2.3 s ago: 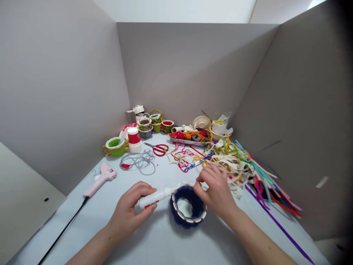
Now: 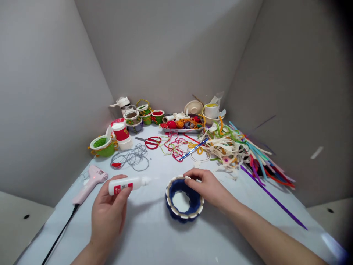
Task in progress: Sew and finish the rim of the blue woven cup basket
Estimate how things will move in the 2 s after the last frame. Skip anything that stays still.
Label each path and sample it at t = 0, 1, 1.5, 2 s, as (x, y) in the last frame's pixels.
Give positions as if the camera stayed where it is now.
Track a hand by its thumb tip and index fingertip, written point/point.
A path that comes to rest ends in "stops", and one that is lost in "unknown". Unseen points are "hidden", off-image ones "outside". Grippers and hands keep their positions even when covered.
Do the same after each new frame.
white glue bottle with red label: (126, 185) (137, 194) (154, 183) (205, 178)
blue woven cup basket with white rim: (184, 199) (184, 196) (187, 213) (187, 213)
left hand: (129, 185)/(123, 179) (143, 197)/(134, 189) (152, 182)/(150, 178) (197, 189)/(189, 173)
right hand: (186, 181)/(182, 180) (185, 177)/(182, 181) (192, 177)/(184, 169) (203, 185)/(197, 166)

